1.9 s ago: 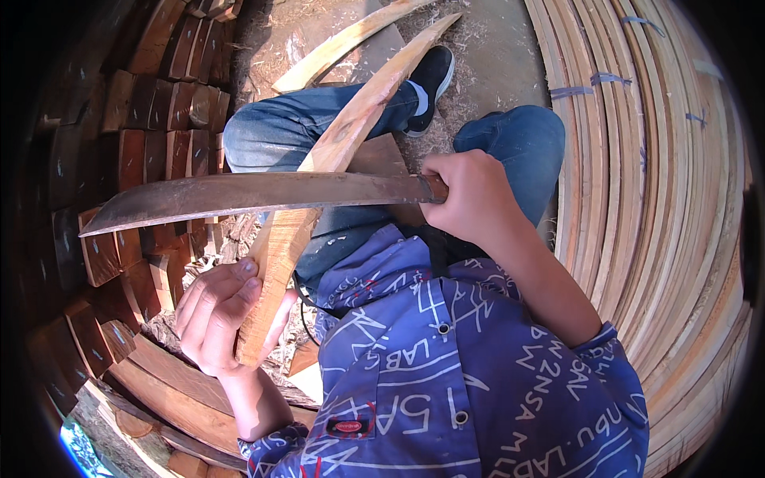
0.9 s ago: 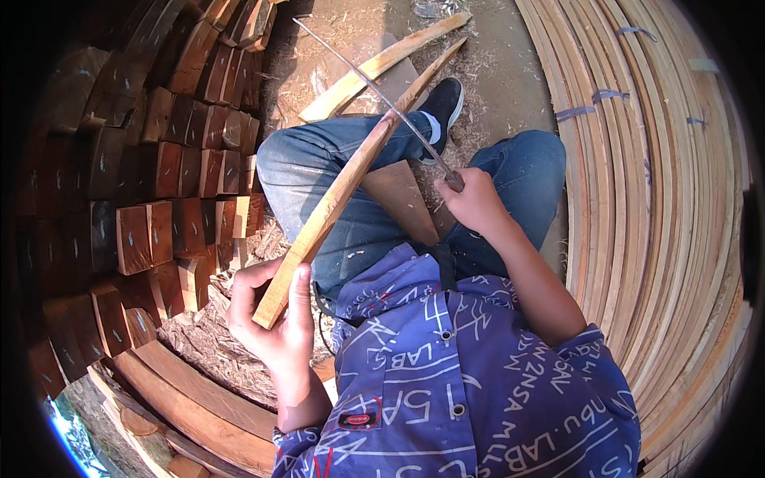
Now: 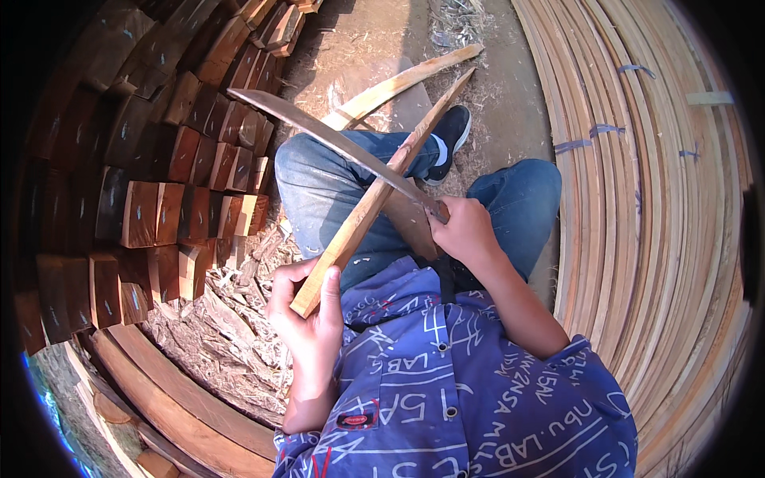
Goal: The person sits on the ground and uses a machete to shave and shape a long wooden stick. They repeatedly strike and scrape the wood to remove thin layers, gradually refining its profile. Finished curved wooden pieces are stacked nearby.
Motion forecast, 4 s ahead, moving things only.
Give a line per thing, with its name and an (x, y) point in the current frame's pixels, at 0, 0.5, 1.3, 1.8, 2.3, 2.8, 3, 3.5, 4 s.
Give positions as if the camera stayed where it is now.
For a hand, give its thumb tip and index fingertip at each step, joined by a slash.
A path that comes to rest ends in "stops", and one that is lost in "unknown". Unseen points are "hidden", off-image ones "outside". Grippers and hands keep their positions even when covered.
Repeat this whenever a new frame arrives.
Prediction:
long steel machete: (347, 148) (399, 114) (394, 108) (409, 94) (401, 98) (407, 93) (299, 91) (288, 111) (299, 124)
long tapered wooden stick: (379, 191) (393, 172) (381, 134) (400, 135) (368, 138) (368, 124) (386, 116) (381, 114) (367, 147)
left hand: (329, 268)/(318, 268) (340, 266)/(325, 261) (321, 224)/(301, 233) (350, 211)/(327, 215) (327, 221)/(306, 223) (334, 214)/(311, 208) (353, 224)/(324, 216) (331, 216)/(304, 202) (325, 221)/(308, 218)
right hand: (430, 221)/(437, 217) (448, 200)/(455, 206) (440, 185)/(452, 195) (445, 174)/(454, 181) (443, 187)/(451, 194) (447, 178)/(455, 187) (412, 195)/(424, 197) (411, 200)/(417, 195) (399, 222)/(407, 216)

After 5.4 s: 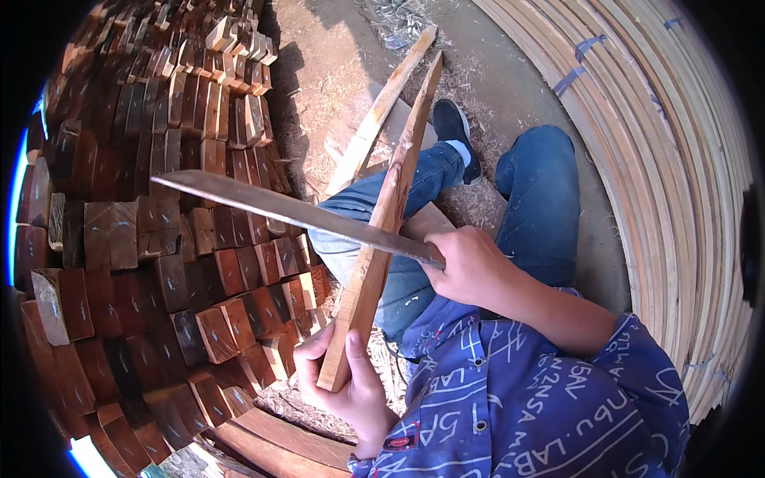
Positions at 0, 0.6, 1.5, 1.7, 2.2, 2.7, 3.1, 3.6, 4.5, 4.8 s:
long steel machete: (301, 214) (271, 234) (293, 218) (280, 252) (295, 239) (309, 209) (301, 230) (333, 166) (299, 251) (304, 245)
long tapered wooden stick: (390, 206) (383, 187) (382, 201) (387, 221) (384, 226) (382, 210) (379, 213) (375, 208) (378, 232) (377, 232)
left hand: (347, 331)/(329, 337) (328, 321)/(307, 324) (345, 324)/(328, 329) (362, 327)/(347, 330) (370, 326)/(353, 326) (355, 329)/(337, 332) (346, 329)/(331, 333) (328, 328)/(313, 333) (336, 342)/(325, 338) (331, 338)/(320, 333)
right hand: (426, 267)/(431, 261) (421, 245)/(424, 237) (427, 239)/(425, 229) (420, 275)/(427, 267) (438, 261)/(442, 254) (441, 241)/(442, 233) (436, 249)/(442, 243) (439, 211)/(441, 210) (418, 274)/(422, 264) (434, 263)/(439, 254)

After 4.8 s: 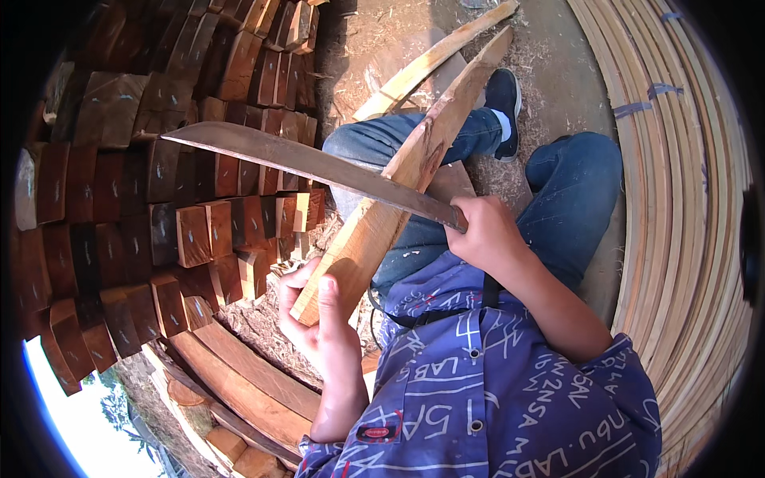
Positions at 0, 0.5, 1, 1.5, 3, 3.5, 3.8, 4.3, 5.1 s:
long steel machete: (317, 165) (319, 160) (315, 162) (361, 117) (308, 200) (330, 161) (334, 192) (349, 197) (354, 161)
long tapered wooden stick: (406, 173) (403, 173) (403, 178) (407, 169) (435, 187) (439, 176) (438, 181) (450, 186) (449, 176)
left hand: (319, 276)/(307, 266) (315, 276)/(306, 267) (322, 287)/(307, 276) (314, 283)/(299, 274) (394, 294)/(364, 291) (390, 295)/(353, 294) (394, 301)/(361, 297) (421, 315)/(419, 310) (419, 300)/(412, 301)
right hand: (449, 228)/(457, 220) (441, 233)/(450, 227) (454, 219)/(461, 213) (471, 193)/(481, 194) (429, 271)/(473, 268) (458, 241)/(493, 252) (462, 250)/(501, 248) (486, 262)/(505, 256) (498, 241)/(511, 235)

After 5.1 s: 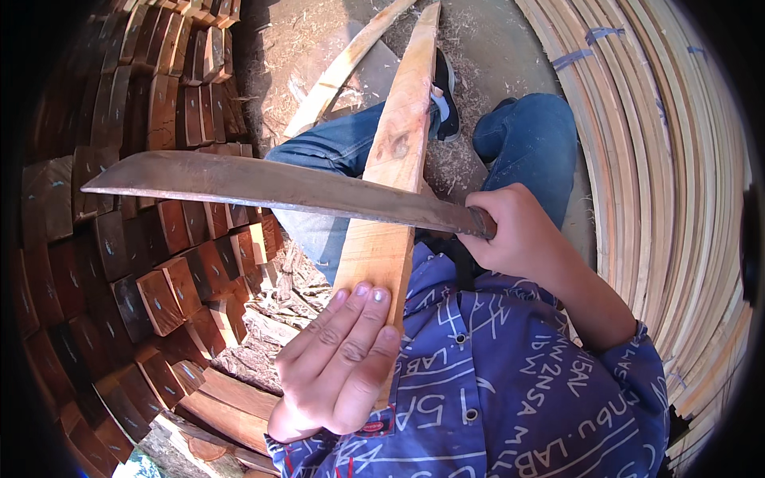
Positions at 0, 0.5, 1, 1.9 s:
long steel machete: (290, 188) (303, 189) (308, 208) (294, 214)
long tapered wooden stick: (392, 185) (380, 187) (370, 178) (366, 181)
left hand: (393, 328)/(386, 331) (375, 320)/(370, 315) (353, 312)/(346, 306) (357, 309)/(345, 311)
right hand: (462, 233)/(475, 224) (467, 222)/(487, 212) (476, 249)/(495, 235) (473, 233)/(479, 219)

